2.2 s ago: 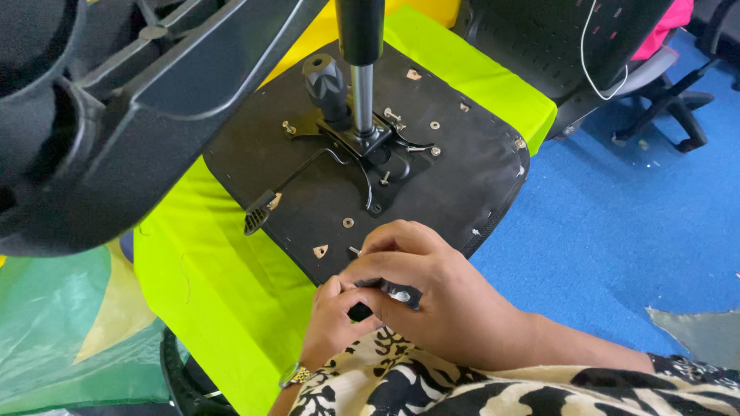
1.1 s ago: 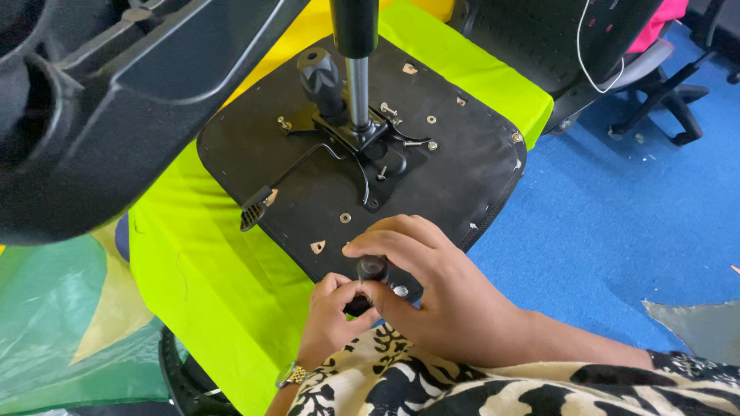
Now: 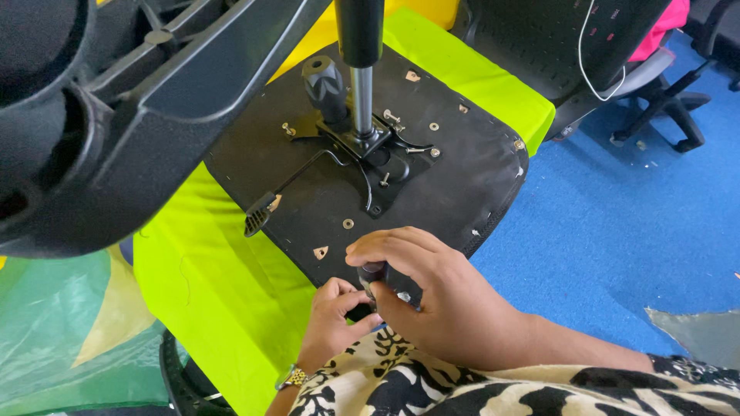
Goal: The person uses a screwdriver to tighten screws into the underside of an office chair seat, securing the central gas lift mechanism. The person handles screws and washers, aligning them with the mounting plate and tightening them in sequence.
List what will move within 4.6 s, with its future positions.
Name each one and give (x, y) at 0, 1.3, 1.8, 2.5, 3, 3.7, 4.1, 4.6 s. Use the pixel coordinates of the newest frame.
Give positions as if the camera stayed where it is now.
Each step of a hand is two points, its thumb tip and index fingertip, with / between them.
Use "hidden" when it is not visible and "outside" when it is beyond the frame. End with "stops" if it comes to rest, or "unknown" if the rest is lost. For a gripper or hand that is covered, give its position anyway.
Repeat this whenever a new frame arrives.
screwdriver with patterned handle: (372, 275) (370, 288) (369, 287) (370, 285) (368, 290) (368, 280) (369, 283) (370, 287)
left hand: (380, 321)/(370, 303) (374, 312)/(373, 294) (371, 305)/(367, 290) (375, 308)/(366, 290) (374, 311)/(371, 294) (380, 312)/(372, 297) (376, 308)/(375, 292) (377, 308)/(368, 286)
right hand: (377, 293)/(356, 258) (366, 311)/(351, 285) (362, 309)/(348, 281) (378, 306)/(351, 278) (365, 313)/(345, 283) (379, 298)/(348, 272) (367, 309)/(347, 290) (363, 307)/(346, 283)

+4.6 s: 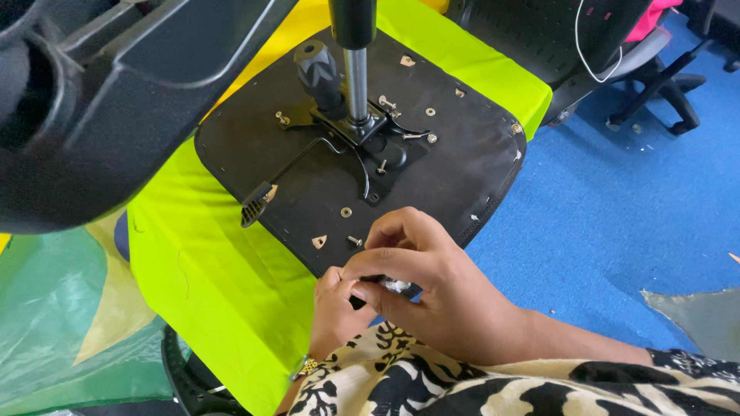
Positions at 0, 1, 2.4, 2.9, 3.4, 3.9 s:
screwdriver with patterned handle: (371, 278) (372, 281) (376, 263) (373, 274) stops
left hand: (377, 300)/(369, 278) (373, 298)/(367, 285) (381, 296)/(373, 284) (379, 299)/(377, 298) (384, 301)/(376, 294) (383, 304)/(378, 300)
right hand: (364, 298)/(347, 275) (367, 301)/(351, 277) (392, 280)/(361, 242) (392, 286)/(353, 264) (388, 285)/(356, 254) (384, 286)/(349, 255)

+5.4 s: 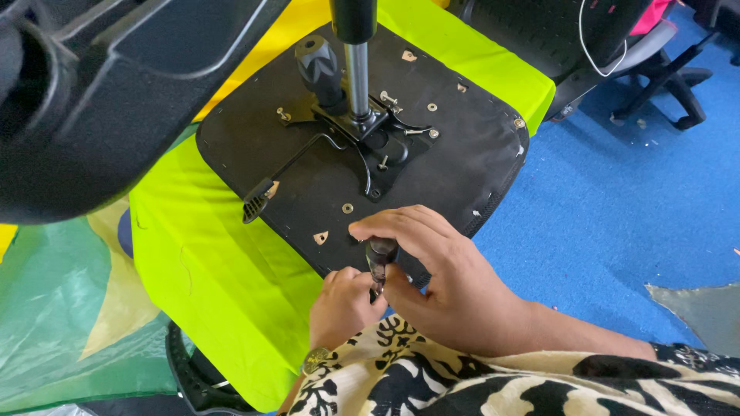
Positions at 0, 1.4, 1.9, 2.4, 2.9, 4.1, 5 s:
screwdriver with patterned handle: (379, 258) (375, 267) (378, 274) (387, 272) (388, 262) (425, 207) (457, 172)
right hand: (397, 274)/(361, 235) (381, 285)/(355, 259) (379, 296)/(355, 268) (396, 293)/(365, 257) (390, 279)/(355, 251) (432, 202)/(428, 174) (475, 175)/(485, 135)

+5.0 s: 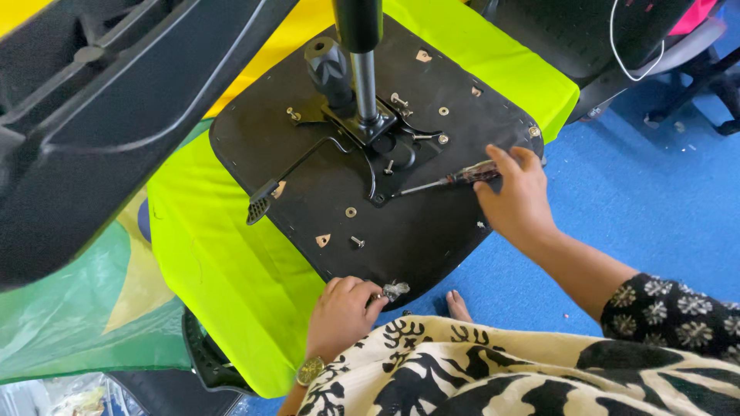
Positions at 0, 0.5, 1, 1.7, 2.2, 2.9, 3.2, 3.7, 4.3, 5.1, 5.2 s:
left hand: (384, 302)/(377, 297) (382, 311)/(373, 288) (382, 308)/(370, 291) (369, 306)/(355, 301) (370, 306)/(353, 300) (368, 305)/(356, 300) (367, 301)/(354, 286) (360, 306)/(370, 281) (361, 313)/(369, 284) (375, 304)/(369, 294) (373, 309)/(369, 293)
right hand: (477, 182)/(488, 141) (374, 305)/(366, 294) (382, 312)/(378, 302) (383, 310)/(365, 294) (376, 309)/(368, 295) (376, 312)/(365, 299) (378, 309)/(367, 300) (382, 321)/(384, 312) (380, 323)/(376, 313) (388, 319)/(370, 303) (387, 320)/(370, 304)

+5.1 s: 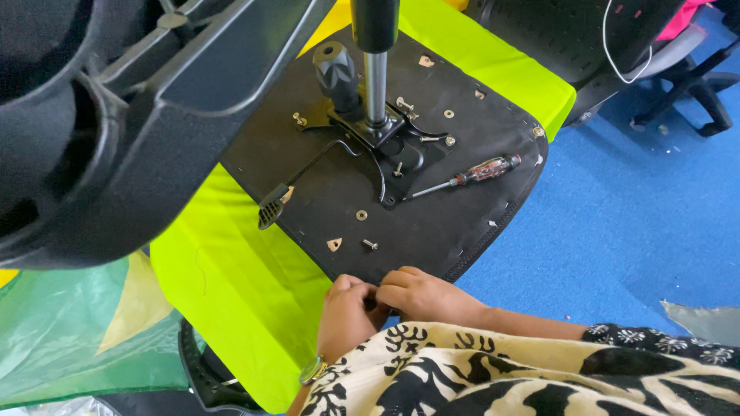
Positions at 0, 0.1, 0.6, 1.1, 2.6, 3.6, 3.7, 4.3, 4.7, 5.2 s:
left hand: (387, 306)/(380, 296) (385, 311)/(380, 295) (390, 312)/(381, 292) (383, 315)/(380, 298) (381, 316)/(382, 291) (387, 319)/(381, 286) (386, 317)/(382, 288) (390, 320)/(381, 296) (388, 322)/(380, 288) (385, 315)/(380, 294)
right hand: (401, 320)/(383, 305) (401, 321)/(383, 306) (400, 323)/(383, 307) (403, 325)/(391, 310) (395, 333)/(394, 319) (389, 324)/(386, 312) (392, 320)/(390, 306) (394, 324)/(389, 310) stops

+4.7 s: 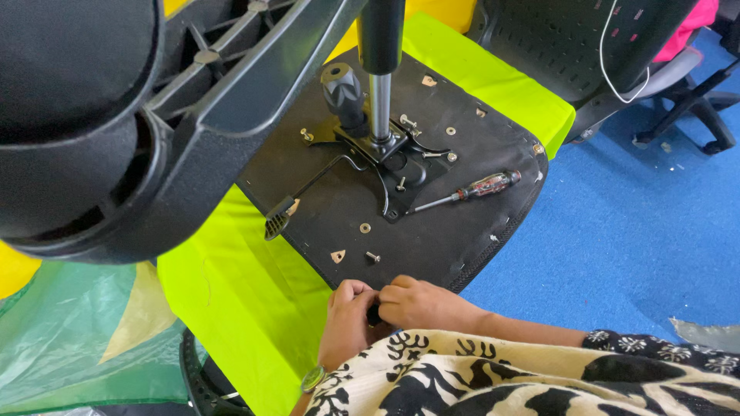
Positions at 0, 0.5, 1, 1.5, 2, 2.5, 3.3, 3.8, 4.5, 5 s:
silver screw: hidden hidden hidden hidden hidden hidden hidden hidden (391, 303) (365, 250)
left hand: (390, 329)/(383, 295) (387, 321)/(383, 300) (382, 325)/(377, 294) (384, 325)/(382, 299) (382, 324)/(385, 302) (390, 323)/(381, 296) (385, 324)/(388, 302) (388, 322)/(382, 291) (379, 311)/(384, 298) (359, 244)/(359, 253)
right hand: (398, 329)/(394, 319) (396, 330)/(390, 319) (391, 322)/(388, 306) (398, 327)/(393, 315) (408, 332)/(406, 322) (398, 319)/(397, 307) (394, 316)/(408, 320) (396, 324)/(398, 305) (420, 309)/(418, 302) (455, 258)/(453, 246)

